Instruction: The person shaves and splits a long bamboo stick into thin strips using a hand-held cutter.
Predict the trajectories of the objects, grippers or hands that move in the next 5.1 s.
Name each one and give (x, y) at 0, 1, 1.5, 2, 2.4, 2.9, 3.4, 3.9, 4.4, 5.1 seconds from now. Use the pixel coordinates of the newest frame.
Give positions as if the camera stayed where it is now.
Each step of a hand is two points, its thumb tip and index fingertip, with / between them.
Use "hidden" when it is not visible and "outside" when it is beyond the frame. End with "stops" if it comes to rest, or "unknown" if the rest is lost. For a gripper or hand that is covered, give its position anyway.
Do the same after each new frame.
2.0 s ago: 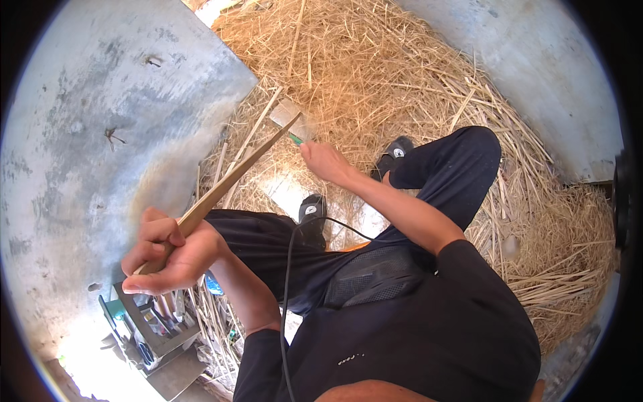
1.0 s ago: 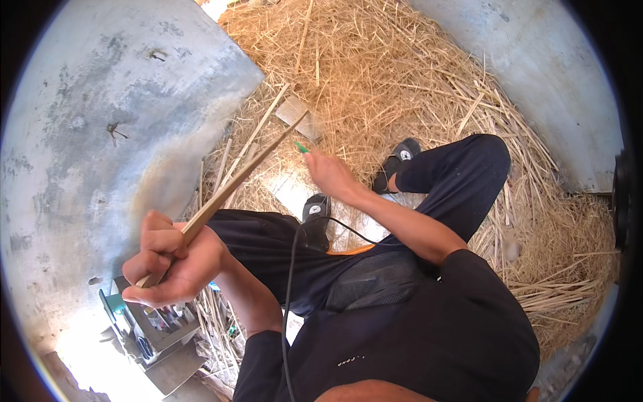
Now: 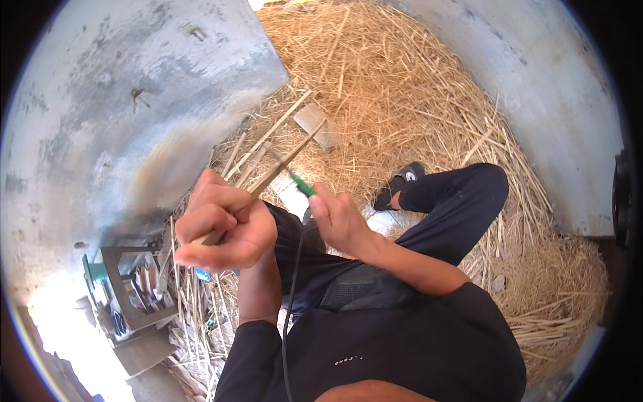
long flat bamboo stick: (265, 181) (236, 185) (233, 189) (245, 186) (252, 184) (255, 186) (254, 181) (253, 180) (233, 190) (228, 210)
green-handled knife: (298, 182) (312, 152) (307, 161) (307, 163) (314, 166) (297, 179) (316, 161) (311, 154) (304, 162) (309, 154)
left hand: (170, 263)/(217, 214) (160, 252)/(209, 210) (155, 259)/(204, 210) (152, 257)/(199, 216) (154, 258)/(201, 215) (163, 255)/(216, 223) (159, 266)/(221, 222) (155, 257)/(215, 213) (182, 262)/(229, 218) (169, 241)/(226, 210)
right hand: (315, 194)/(321, 199) (327, 173)/(332, 179) (319, 175)/(325, 182) (315, 185)/(323, 190) (319, 186)/(326, 190) (315, 187)/(320, 195) (323, 177)/(327, 185) (321, 167)/(330, 176) (320, 179)/(326, 188) (326, 177)/(331, 184)

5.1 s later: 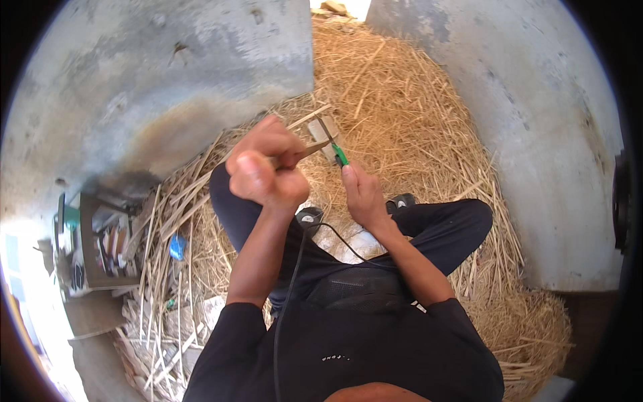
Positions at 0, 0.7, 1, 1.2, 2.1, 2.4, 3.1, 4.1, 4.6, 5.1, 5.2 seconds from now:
long flat bamboo stick: (307, 152) (299, 155) (316, 161) (325, 168) (311, 166) (309, 166) (293, 163) (294, 169) (308, 169) (309, 163) (304, 159)
green-handled knife: (338, 151) (330, 164) (340, 165) (326, 187) (337, 167) (338, 165) (307, 177) (315, 173) (311, 170) (333, 153) (326, 149)
left hand: (243, 158)/(292, 157) (209, 171)/(258, 175) (229, 197)/(275, 207) (242, 210)/(288, 218) (212, 196)/(263, 205) (217, 200)/(270, 207) (187, 187)/(229, 199) (199, 183)/(244, 197) (221, 178)/(262, 191) (215, 171)/(257, 188) (201, 165)/(245, 182)
right hand: (349, 174)/(348, 183) (336, 180)/(340, 188) (345, 176)/(348, 187) (338, 190)/(341, 195) (336, 182)/(343, 190) (340, 178)/(345, 185) (309, 188)/(316, 191) (320, 189)/(328, 195) (327, 182)/(334, 189) (333, 160)/(338, 172) (330, 159)/(337, 167)

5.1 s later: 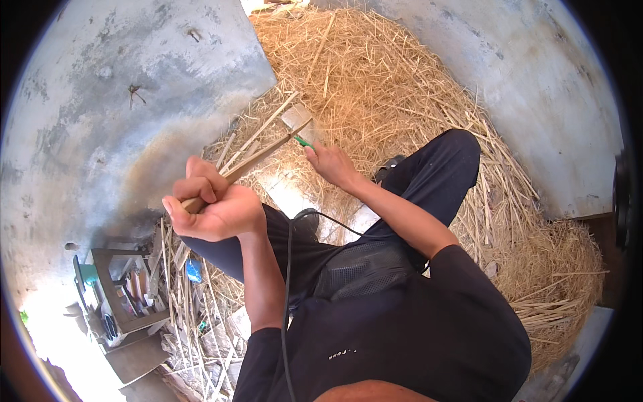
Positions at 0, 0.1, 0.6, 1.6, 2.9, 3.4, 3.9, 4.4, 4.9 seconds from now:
long flat bamboo stick: (249, 164) (245, 161) (241, 149) (228, 155) (221, 158) (227, 158) (230, 146) (237, 144) (233, 128)
green-handled knife: (300, 141) (293, 138) (317, 129) (278, 144) (277, 138) (317, 156) (296, 142) (302, 143) (295, 133)
left hand: (165, 201)/(210, 202) (154, 199)/(199, 200) (143, 175)/(181, 189) (125, 195)/(160, 214) (124, 196)/(163, 214) (124, 202)/(165, 218) (120, 217)/(164, 198) (105, 207)/(156, 205) (85, 158)/(139, 168)
right hand: (301, 147)/(311, 157) (299, 147)/(310, 153) (324, 142)/(328, 156) (287, 153)/(295, 161) (286, 149)/(297, 156) (316, 156)/(325, 163) (305, 146)/(308, 152) (309, 149)/(316, 156) (304, 144)/(309, 154)

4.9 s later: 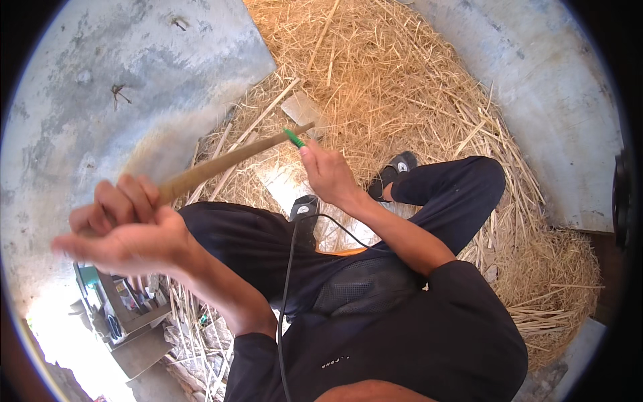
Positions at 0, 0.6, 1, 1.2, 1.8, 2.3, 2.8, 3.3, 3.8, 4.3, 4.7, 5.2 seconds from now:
long flat bamboo stick: (211, 169) (228, 169) (223, 174) (222, 176) (222, 178) (228, 176) (226, 177) (232, 176) (240, 175) stops
green-handled knife: (293, 138) (313, 134) (306, 143) (300, 155) (293, 159) (313, 152) (310, 133) (310, 153) (303, 140) (309, 145) (309, 143) (297, 141)
left hand: (51, 253)/(110, 235) (56, 261)/(122, 246) (62, 274)/(121, 253) (64, 271)/(123, 260) (68, 269)/(128, 261) (65, 278)/(126, 257) (65, 273)/(127, 261) (70, 272)/(132, 260) (70, 274)/(134, 255) (73, 279)/(136, 261) (72, 281)/(133, 261) (83, 292)/(143, 266)
right hand: (304, 151)/(310, 161) (321, 145)/(327, 156) (317, 160)/(323, 169) (310, 167)/(316, 176) (303, 171)/(312, 179) (321, 156)/(331, 165) (322, 154)/(322, 165) (313, 161)/(321, 170) (315, 153)/(318, 165) (316, 150)/(323, 160) (317, 151)/(325, 160) (313, 151)/(318, 164)

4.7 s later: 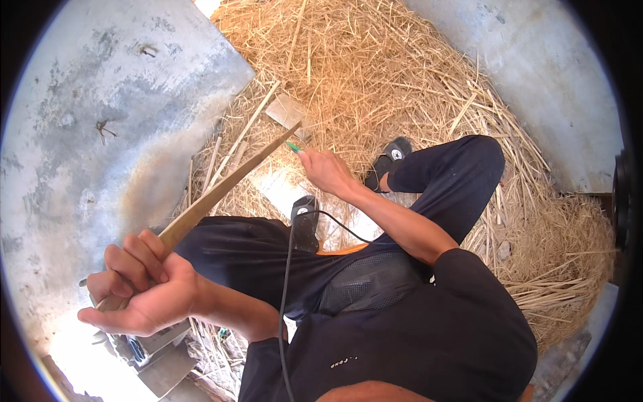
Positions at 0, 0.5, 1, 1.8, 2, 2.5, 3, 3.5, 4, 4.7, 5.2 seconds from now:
long flat bamboo stick: (207, 201) (209, 204) (193, 206) (196, 199) (195, 200) (195, 207) (193, 209) (194, 202) (197, 206) (196, 203) (200, 197)
green-handled knife: (292, 147) (279, 147) (308, 143) (308, 133) (291, 138) (281, 142) (294, 156) (276, 150) (300, 148) (293, 142) (325, 145)
left hand: (77, 316)/(125, 293) (87, 325)/(134, 297) (79, 311)/(128, 297) (81, 310)/(120, 294) (81, 310)/(121, 295) (82, 315)/(124, 293) (80, 312)/(126, 294) (74, 303)/(120, 289) (87, 322)/(130, 298) (83, 315)/(124, 299) (84, 313)/(125, 300)
right hand: (301, 153)/(312, 161) (297, 154)/(306, 166) (307, 144)/(317, 150) (315, 140)/(318, 150) (299, 144)/(306, 156) (292, 149)/(302, 159) (297, 164)/(310, 176) (287, 162)/(298, 168) (302, 153)/(312, 162) (297, 151)/(306, 158) (321, 150)/(331, 154)

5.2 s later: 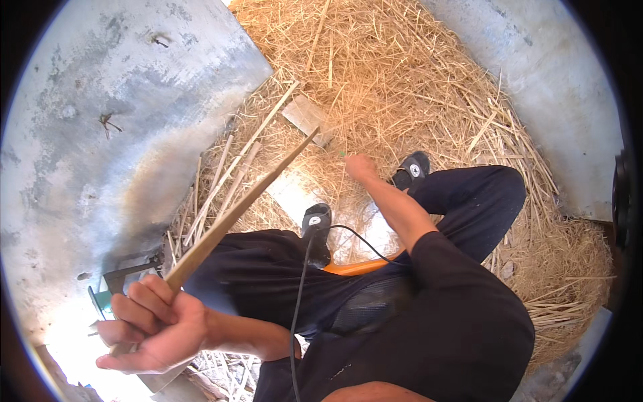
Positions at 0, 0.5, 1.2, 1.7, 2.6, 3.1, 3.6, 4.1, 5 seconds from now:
long flat bamboo stick: (223, 225) (220, 233) (225, 255) (247, 325) (293, 351) (304, 341) (309, 326) (273, 296) (255, 256)
green-handled knife: (343, 154) (336, 157) (300, 176) (308, 219) (323, 274) (321, 234) (333, 193) (303, 204) (315, 177)
left hand: (99, 358)/(142, 340) (106, 363)/(146, 342) (102, 372)/(153, 342) outside/(196, 356) outside/(240, 373) outside/(246, 371) outside/(234, 378) outside/(187, 355) (118, 400)/(174, 331)
right hand: (339, 159)/(348, 163) (332, 162)/(339, 166) (312, 180)/(324, 191) (327, 237)/(338, 240) (348, 299)/(363, 291) (346, 254)/(358, 257) (342, 210)/(349, 224) (328, 217)/(338, 228) (328, 192)/(338, 207)

